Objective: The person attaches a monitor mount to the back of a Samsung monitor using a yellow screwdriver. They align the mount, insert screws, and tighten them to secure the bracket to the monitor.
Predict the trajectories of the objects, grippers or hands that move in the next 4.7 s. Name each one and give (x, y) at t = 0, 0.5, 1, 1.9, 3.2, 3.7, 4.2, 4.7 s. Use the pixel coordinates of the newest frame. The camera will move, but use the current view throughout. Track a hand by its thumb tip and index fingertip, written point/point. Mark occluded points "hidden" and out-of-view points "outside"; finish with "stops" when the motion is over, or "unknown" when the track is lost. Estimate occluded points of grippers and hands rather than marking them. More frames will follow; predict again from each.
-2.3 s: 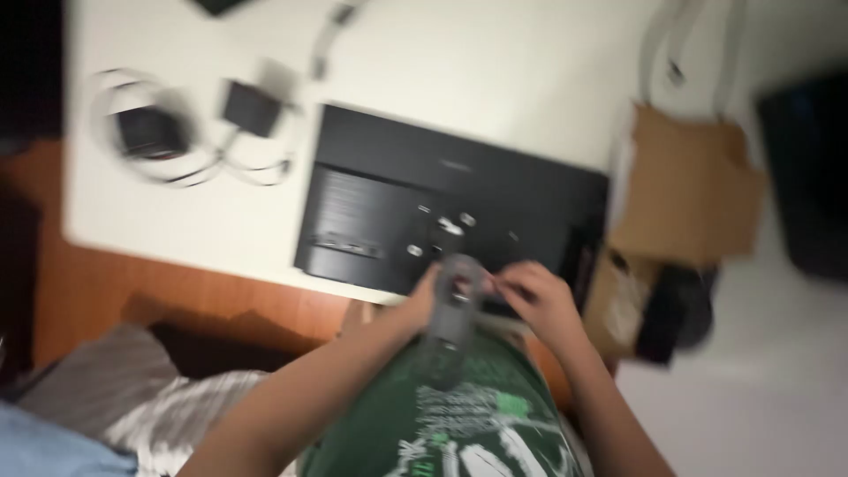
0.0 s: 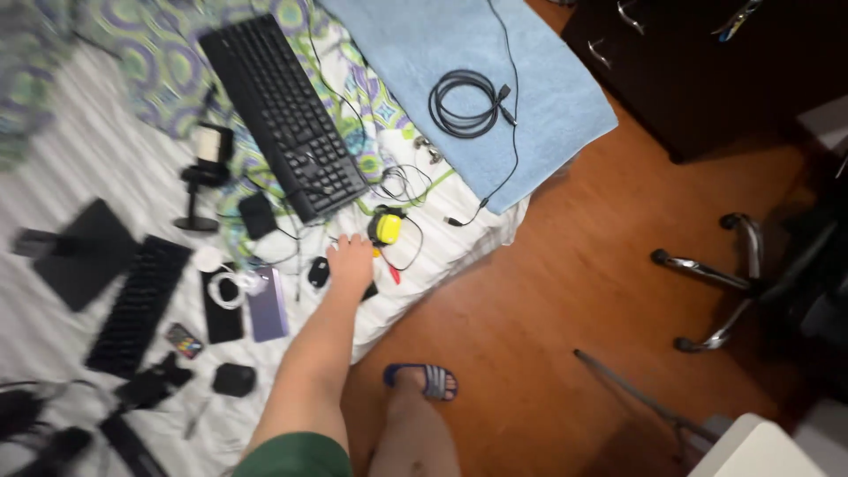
yellow-handled screwdriver: hidden (444, 329) outside hidden hidden hidden hidden hidden
left hand: (365, 257)/(365, 247) (439, 304)/(432, 289) outside unknown

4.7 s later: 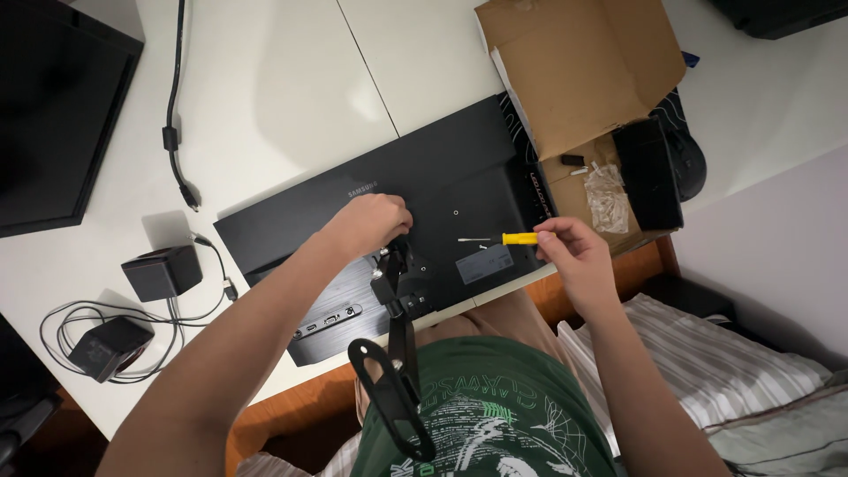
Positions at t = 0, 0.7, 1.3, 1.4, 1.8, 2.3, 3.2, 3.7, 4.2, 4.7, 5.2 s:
yellow-handled screwdriver: (506, 238) (514, 219) (411, 227) (416, 229) (415, 212) (352, 195) hidden hidden hidden (83, 378) (292, 438)
black monitor mount arm: (395, 334) (399, 331) (421, 336) (425, 332) (423, 343) (322, 382) stops
small silver screw: hidden (402, 212) (364, 216) (362, 218) (355, 225) (320, 222) hidden hidden hidden (28, 314) (135, 362)
small silver washer: hidden hidden hidden hidden hidden hidden hidden hidden hidden (42, 301) (70, 405)
left hand: (404, 231)/(404, 229) (398, 216)/(401, 209) (353, 218)/(359, 210) (352, 221)/(357, 212) (344, 228)/(350, 217) (305, 235)/(315, 224) unknown
right hand: (542, 235)/(539, 228) (520, 199)/(500, 213) (421, 226)/(410, 213) (423, 224)/(412, 214) (416, 216)/(412, 204) (332, 218)/(335, 215) unknown

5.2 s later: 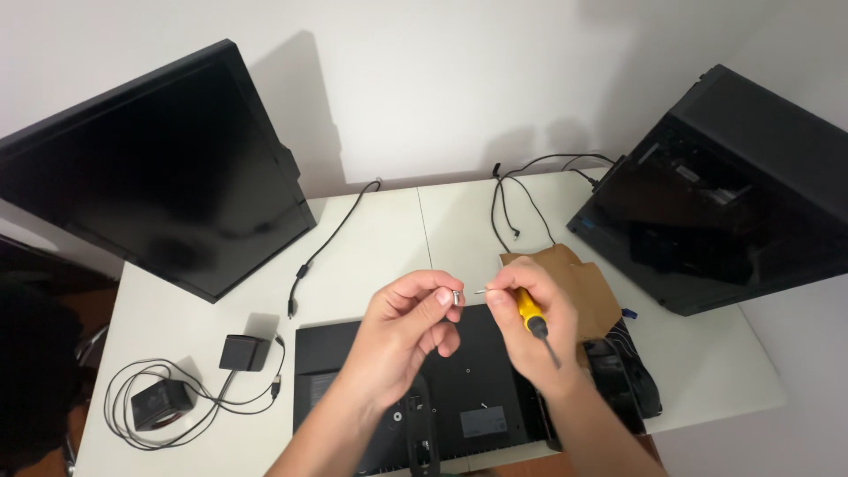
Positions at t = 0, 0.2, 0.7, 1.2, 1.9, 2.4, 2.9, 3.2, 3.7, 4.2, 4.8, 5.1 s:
yellow-handled screwdriver: (535, 322) (541, 321) (563, 323) (534, 313) (551, 311) (543, 315) (533, 321) (537, 319) (529, 319) (526, 331) stops
small silver screw: (482, 290) (484, 296) (502, 301) (502, 343) (504, 306) (494, 319) (497, 329) hidden hidden hidden (507, 363) (505, 363)
small silver washer: (456, 297) (467, 301) (478, 304) (490, 305) (503, 305) (497, 320) (497, 329) hidden hidden hidden hidden hidden
left hand: (443, 292)/(458, 289) (455, 294)/(468, 295) (470, 310)/(479, 296) (488, 343)/(513, 332) (497, 307)/(502, 297) (489, 317)/(493, 307) (489, 328)/(497, 319) (494, 339)/(504, 326) (498, 349)/(500, 338) (497, 355)/(501, 346) (499, 367)/(503, 360) (495, 369)/(498, 358)
right hand: (490, 292)/(495, 284) (496, 299)/(497, 290) (518, 302)/(511, 292) (515, 294)/(505, 293) (510, 312)/(509, 316) (511, 307)/(502, 309) (508, 306)/(502, 311) (510, 305)/(501, 306) (503, 307)/(494, 308) (526, 309)/(508, 321) (540, 317)/(515, 333) (536, 317)/(512, 334)

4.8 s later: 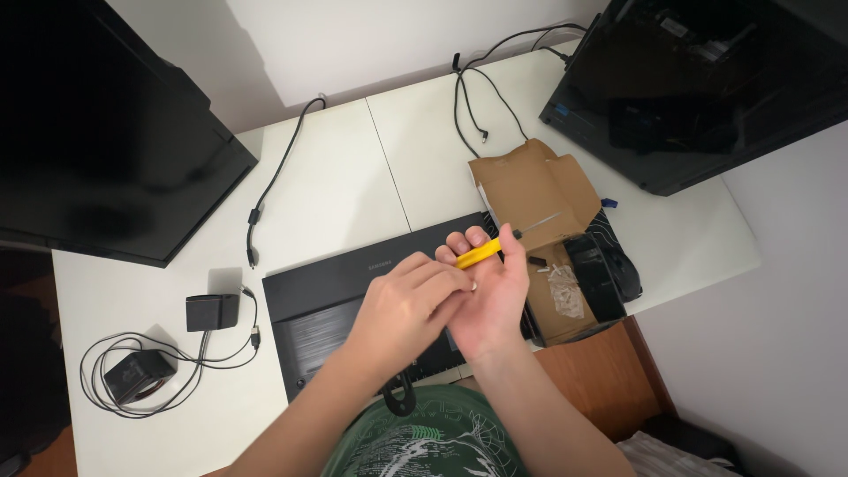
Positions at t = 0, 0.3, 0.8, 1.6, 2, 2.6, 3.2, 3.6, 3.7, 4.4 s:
yellow-handled screwdriver: (496, 245) (493, 246) (493, 248) (495, 257) (481, 235) (430, 286) (428, 290) (428, 290) (429, 293) (456, 295)
black monitor mount arm: (399, 392) (399, 392) (399, 392) (399, 392) (399, 392) (392, 370) (412, 372) (403, 378) stops
small silver screw: (473, 286) (470, 286) (466, 287) (433, 243) (437, 226) hidden hidden hidden hidden hidden
small silver washer: hidden hidden hidden (431, 243) (436, 226) hidden hidden hidden hidden hidden
left hand: (460, 295)/(460, 288) (457, 297)/(458, 285) (455, 291)/(456, 283) (424, 243)/(427, 240) (422, 231)/(427, 220) (394, 295)/(397, 289) (407, 301)/(411, 297) (412, 305)/(411, 301) stops
right hand: (508, 226)/(480, 250) (504, 227)/(478, 252) (502, 228)/(478, 253) (441, 244)/(440, 238) (448, 226)/(446, 227) (416, 294)/(429, 297) (414, 295)/(430, 293) (413, 298)/(428, 298) (414, 301)/(429, 301) (445, 305)/(461, 295)

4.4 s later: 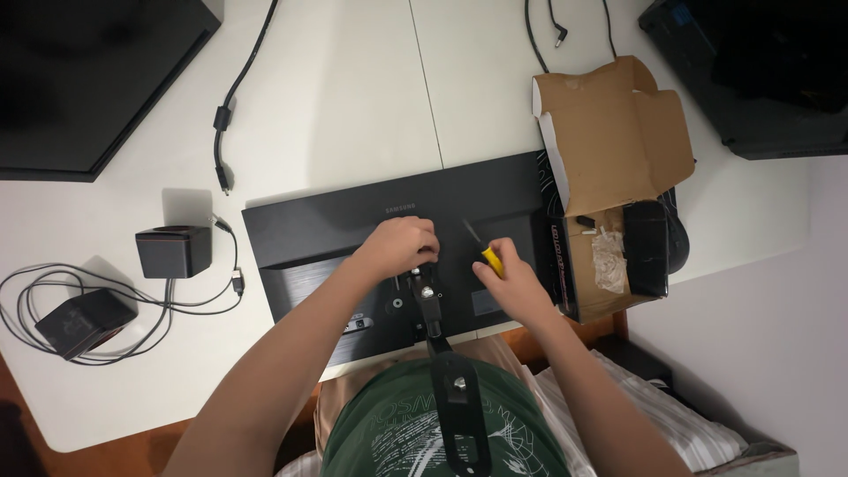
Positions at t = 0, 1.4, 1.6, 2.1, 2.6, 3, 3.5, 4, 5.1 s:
yellow-handled screwdriver: (488, 253) (456, 254) (456, 253) (444, 248) (441, 249) (441, 254) (445, 245) (436, 247) (435, 243)
left hand: (432, 258)/(431, 254) (426, 251)/(432, 247) (427, 252)/(433, 249) (428, 253)/(438, 243) (435, 261)/(442, 245) (425, 250)/(445, 236) (433, 253)/(444, 244) (435, 261)/(445, 239) (438, 257)/(438, 245)
right hand: (475, 264)/(490, 252) (463, 262)/(459, 249) (464, 262)/(459, 249) (448, 261)/(457, 262) (439, 260)/(442, 233) (447, 266)/(456, 258) (435, 259)/(459, 245) (442, 257)/(461, 248) (450, 258)/(448, 244)

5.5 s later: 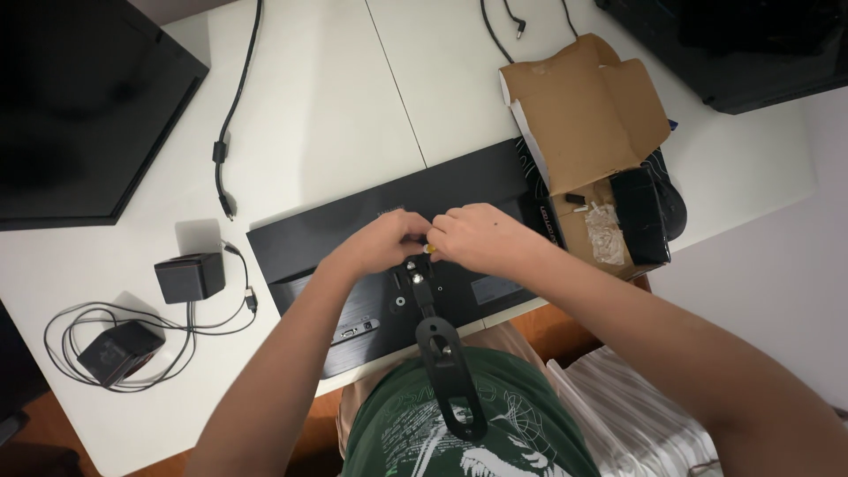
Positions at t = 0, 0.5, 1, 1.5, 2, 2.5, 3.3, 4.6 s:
yellow-handled screwdriver: (429, 248) (434, 254) (438, 259) (457, 238) (451, 238) (446, 242) (435, 249) hidden
black monitor mount arm: (433, 331) (432, 327) (429, 326) (436, 328) (444, 325) (452, 322) (435, 322) (446, 318)
left hand: (421, 249)/(430, 242) (424, 245)/(420, 239) (418, 245)/(418, 240) (416, 245)/(421, 237) (381, 271)/(383, 249) (389, 270)/(386, 243) (392, 270)/(390, 246) (399, 270)/(395, 249)
right hand: (435, 257)/(447, 245) (424, 246)/(453, 248) (429, 256)/(445, 244) (469, 244)/(472, 235) (461, 244)/(467, 237) (458, 248)/(463, 243) (435, 250)/(445, 238) (454, 244)/(457, 243)

